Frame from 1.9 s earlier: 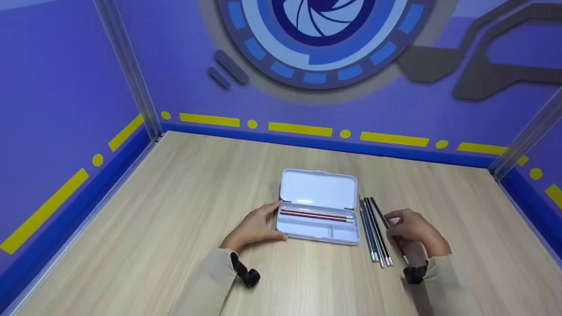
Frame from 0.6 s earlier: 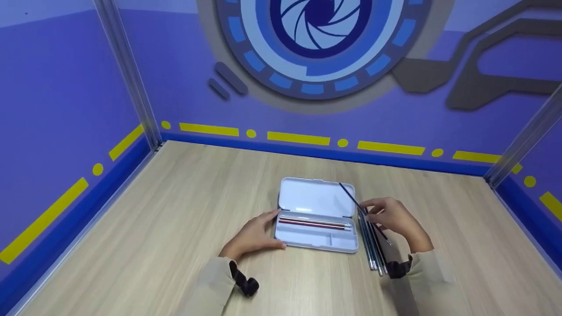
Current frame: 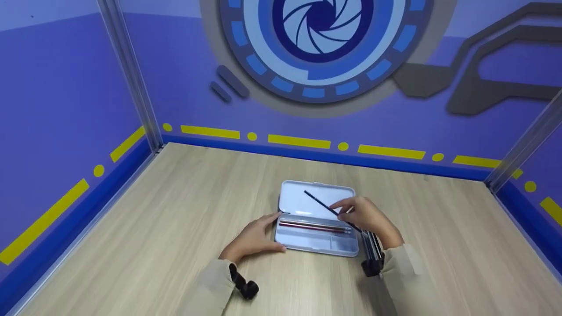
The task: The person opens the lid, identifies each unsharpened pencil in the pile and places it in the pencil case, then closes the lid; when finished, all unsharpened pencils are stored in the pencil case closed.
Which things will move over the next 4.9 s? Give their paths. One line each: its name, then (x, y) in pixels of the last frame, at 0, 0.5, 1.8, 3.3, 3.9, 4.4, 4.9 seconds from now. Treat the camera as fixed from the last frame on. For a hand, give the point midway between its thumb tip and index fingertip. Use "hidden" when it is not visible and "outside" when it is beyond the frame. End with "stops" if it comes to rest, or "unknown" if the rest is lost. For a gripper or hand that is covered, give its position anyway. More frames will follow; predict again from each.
dark red unsharpened pencil: (335, 212) (322, 217) (316, 228) stops
right hand: (338, 216) (326, 222) (373, 228) (380, 241) (379, 240) (381, 241) (382, 235)

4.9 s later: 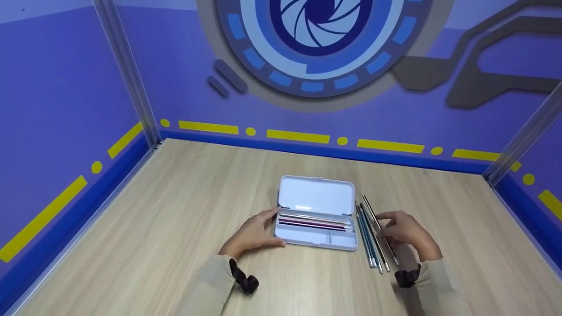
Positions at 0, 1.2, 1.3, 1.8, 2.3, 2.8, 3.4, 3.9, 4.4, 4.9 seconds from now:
dark unsharpened pencil: (381, 230) (346, 202) (342, 202) (324, 207) (319, 212) (316, 219) stops
right hand: (381, 228) (349, 204) (344, 204) (326, 210) (324, 217) (329, 217) (362, 218) (375, 230) (377, 238) (379, 239)

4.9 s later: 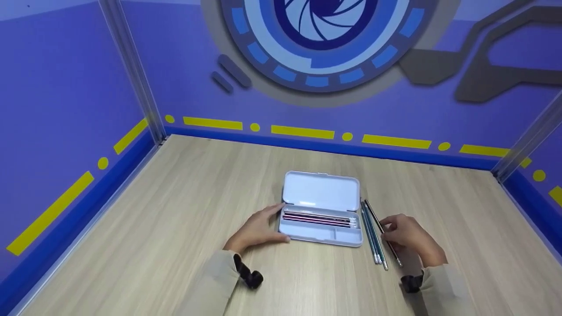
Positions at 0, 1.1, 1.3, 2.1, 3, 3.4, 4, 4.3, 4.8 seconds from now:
black unsharpened pencil: (383, 233) (373, 209) (364, 200) (330, 199) (321, 216) stops
right hand: (384, 235) (375, 211) (369, 206) (335, 205) (327, 215) (331, 207) (342, 188) (337, 182) (333, 182)

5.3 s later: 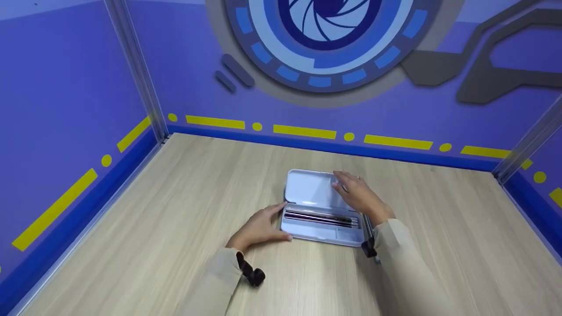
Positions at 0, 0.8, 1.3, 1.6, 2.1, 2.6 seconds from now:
white hinged pencil case: (323, 209) (323, 213) (324, 220) stops
right hand: (336, 182) (338, 192) (336, 209) (334, 218) (330, 232) (329, 235)

